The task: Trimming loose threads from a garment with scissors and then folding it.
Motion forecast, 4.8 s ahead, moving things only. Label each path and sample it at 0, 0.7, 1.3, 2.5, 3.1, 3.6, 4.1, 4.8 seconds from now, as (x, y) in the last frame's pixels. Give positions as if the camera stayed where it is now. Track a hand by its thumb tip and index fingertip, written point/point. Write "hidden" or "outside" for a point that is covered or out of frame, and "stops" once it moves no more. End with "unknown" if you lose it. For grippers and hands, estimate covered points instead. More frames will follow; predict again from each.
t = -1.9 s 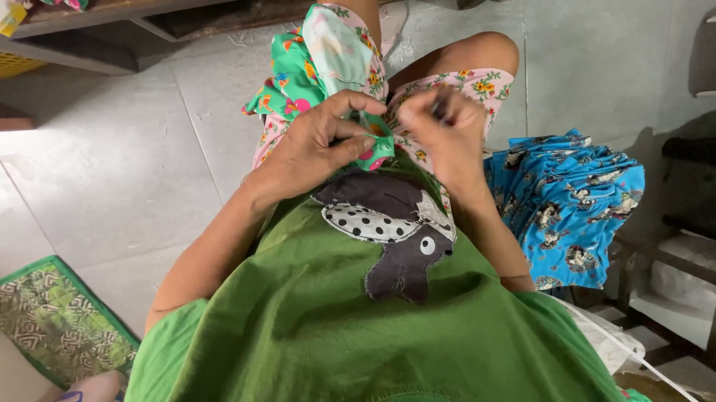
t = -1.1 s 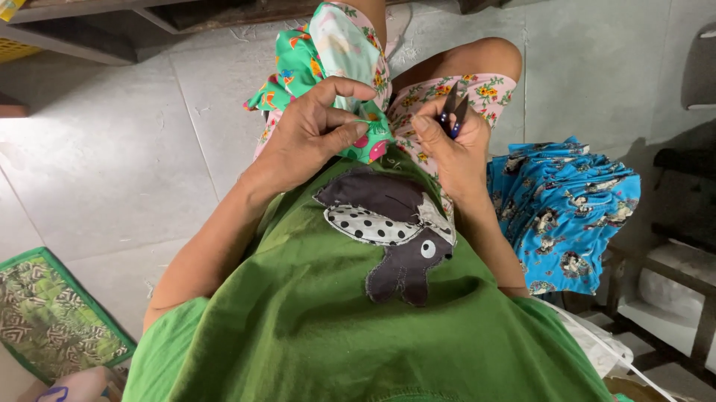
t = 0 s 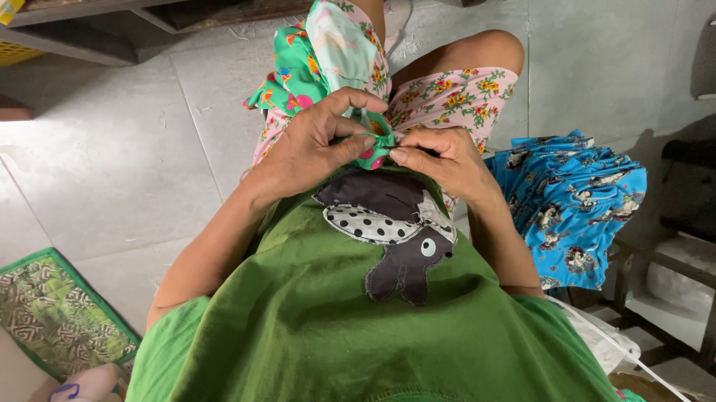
black thread snips: (412, 150) (424, 144) (430, 140) (415, 129) (409, 148) (410, 151) (410, 153) (420, 144)
left hand: (368, 143)/(385, 106) (366, 138)/(380, 103) (367, 138)/(380, 101) (360, 132)/(374, 93) (360, 142)/(381, 102) (360, 147)/(383, 107) (362, 150)/(387, 106) (368, 153)/(387, 113)
right hand: (394, 156)/(399, 163) (395, 135)/(396, 130) (403, 135)/(404, 130) (408, 132)/(402, 124) (393, 155)/(396, 141) (395, 164)/(397, 150) (393, 167)/(398, 158) (388, 167)/(393, 125)

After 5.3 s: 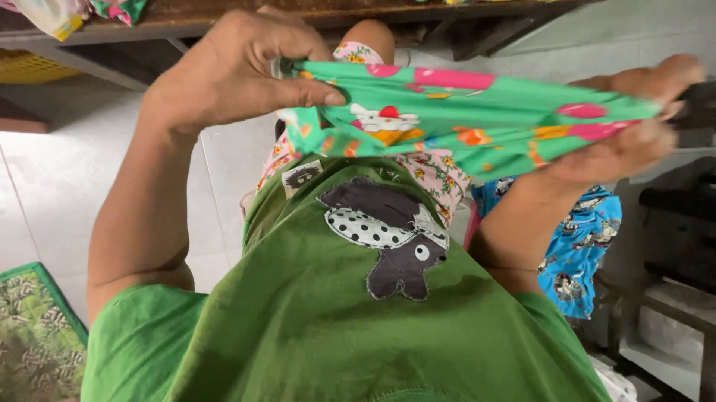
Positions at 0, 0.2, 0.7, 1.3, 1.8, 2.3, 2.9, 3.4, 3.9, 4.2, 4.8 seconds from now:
green cartoon-print garment: (459, 117) (443, 94) (389, 108) (390, 127) (360, 121) (386, 118) (355, 118) (349, 116) (345, 107) stops
black thread snips: (694, 100) outside (517, 119) (516, 101) (428, 123) (497, 109) (436, 136) (422, 126) (402, 129) stops
left hand: (341, 103)/(334, 90) (361, 72)/(367, 71) (374, 56)/(420, 16) (368, 119)/(376, 122) (343, 57)/(380, 88) (375, 151)/(390, 114) (338, 76)/(374, 91) (366, 125)/(370, 106) (364, 107)/(359, 103) (370, 112)/(368, 104) (370, 114)/(366, 104)
right hand: (535, 91)/(649, 102) (648, 47)/(664, 25) (456, 121)/(460, 113) (480, 94)/(481, 94) (412, 110)/(411, 115) (452, 116)/(454, 108) (386, 157)/(400, 107) (380, 135)/(394, 133) (385, 133)/(393, 131) (382, 133)/(395, 146) (386, 134)/(390, 145)

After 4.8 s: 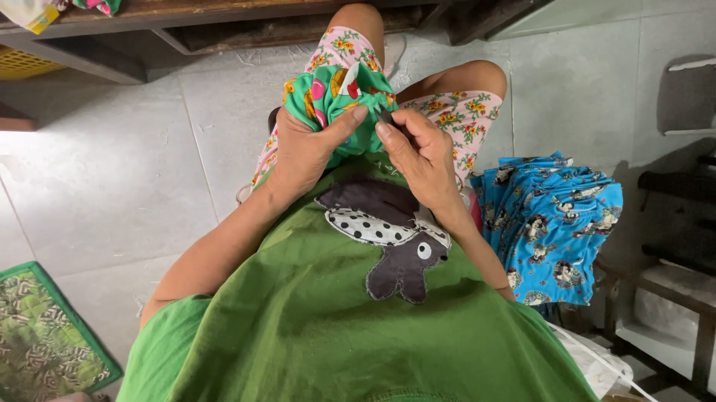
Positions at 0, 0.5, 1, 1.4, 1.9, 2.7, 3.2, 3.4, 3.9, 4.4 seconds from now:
green cartoon-print garment: (341, 104) (343, 105) (346, 105) (348, 106) (349, 106) (352, 108) (354, 110) (355, 111) (347, 106) (336, 98)
black thread snips: (394, 123) (394, 123) (399, 123) (400, 125) (402, 132) (406, 132) (426, 131) (435, 142) (433, 136) (398, 153)
left hand: (365, 109)/(360, 99) (367, 109)/(362, 99) (376, 110)/(367, 100) (382, 107)/(363, 97) (380, 109)/(362, 100) (386, 116)/(368, 97) (388, 118)/(374, 97) (383, 132)/(369, 104) (340, 124)/(313, 99) (357, 116)/(354, 125)
right hand: (382, 130)/(386, 141) (383, 131)/(387, 141) (387, 130)/(392, 141) (387, 128)/(390, 131) (389, 132)/(393, 131) (392, 133)/(393, 136) (396, 133)/(406, 107) (396, 136)/(403, 124) (405, 115)/(410, 114) (375, 119)/(379, 121)

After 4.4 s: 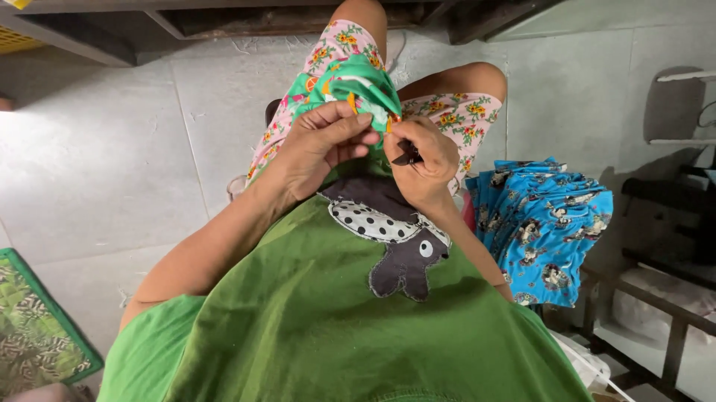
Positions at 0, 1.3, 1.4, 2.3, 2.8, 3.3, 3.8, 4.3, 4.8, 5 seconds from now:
green cartoon-print garment: (347, 95) (360, 92) (361, 92) (361, 95) (355, 90) (473, 32) (394, 91) (397, 83) (408, 77) (409, 80)
black thread snips: (407, 154) (396, 132) (396, 132) (412, 138) (424, 93) (662, 105) (469, 174) (493, 114) (528, 97) (500, 84)
left hand: (367, 114)/(363, 124) (375, 121)/(357, 119) (375, 124)/(358, 122) (375, 125)/(357, 122) (320, 82)/(330, 59) outside (227, 94)/(245, 69) (426, 112)/(405, 106) (426, 123)/(431, 113) (419, 99)/(421, 105)
right hand: (386, 118)/(389, 121) (380, 136)/(384, 151) (381, 136)/(386, 152) (396, 128)/(392, 149) (394, 97)/(403, 91) (599, 76)/(654, 75) (449, 173)/(453, 180) (470, 109)/(479, 114) (500, 88)/(502, 92) (468, 78)/(471, 91)

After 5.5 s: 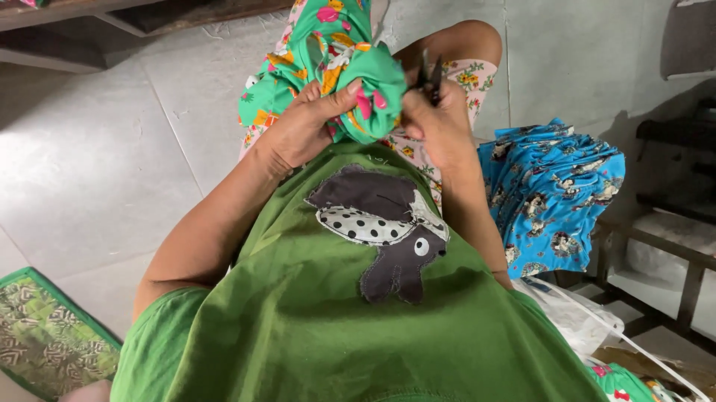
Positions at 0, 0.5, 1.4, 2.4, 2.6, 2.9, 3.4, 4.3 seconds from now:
green cartoon-print garment: (330, 73) (331, 80) (326, 82) (316, 82) (319, 82) (323, 77) (319, 79) (318, 85)
black thread snips: (428, 78) (457, 80) (436, 88) (430, 107) (434, 108) (405, 141) (396, 110) (482, 69)
left hand: (360, 87)/(377, 86) (335, 80)/(350, 86) (281, 90)/(277, 108) (340, 130)/(340, 108) (330, 113)/(336, 98) (308, 100)/(320, 85) (309, 97)/(324, 97) (321, 95)/(324, 57)
right hand: (407, 89)/(404, 89) (428, 87)/(431, 89) (402, 99)/(399, 100) (385, 106)/(386, 107) (392, 107)/(391, 113) (364, 129)/(369, 130) (354, 113)/(363, 121) (446, 65)/(440, 79)

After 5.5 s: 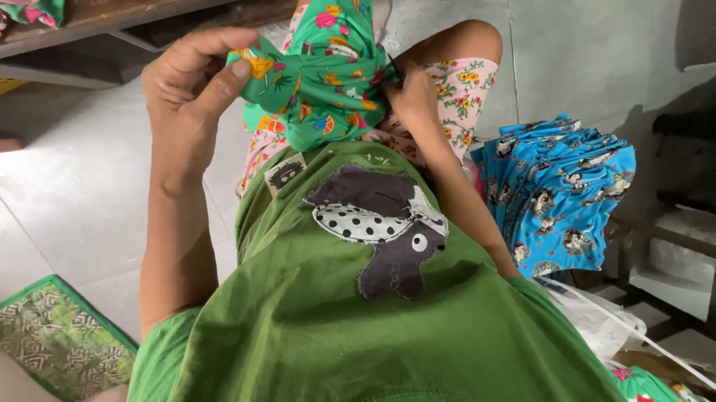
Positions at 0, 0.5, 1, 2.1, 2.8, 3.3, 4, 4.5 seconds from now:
green cartoon-print garment: (319, 84) (296, 84) (326, 187) (383, 93) (345, 131) (435, 132) (415, 137) (308, 114)
black thread snips: (395, 74) (405, 31) outside outside (475, 88) outside (652, 110) (375, 110)
left hand: (247, 64)/(251, 42) (182, 122)/(173, 77) (382, 115)/(432, 81) outside (373, 109)/(376, 96) (229, 60)/(225, 26) (332, 121)/(335, 102) (275, 98)/(270, 100)
right hand: (388, 84)/(395, 88) (380, 51)/(389, 50) (569, 210)/(500, 176) outside/(659, 48) (416, 75)/(447, 101) outside (601, 104)/(607, 122) (371, 120)/(380, 135)

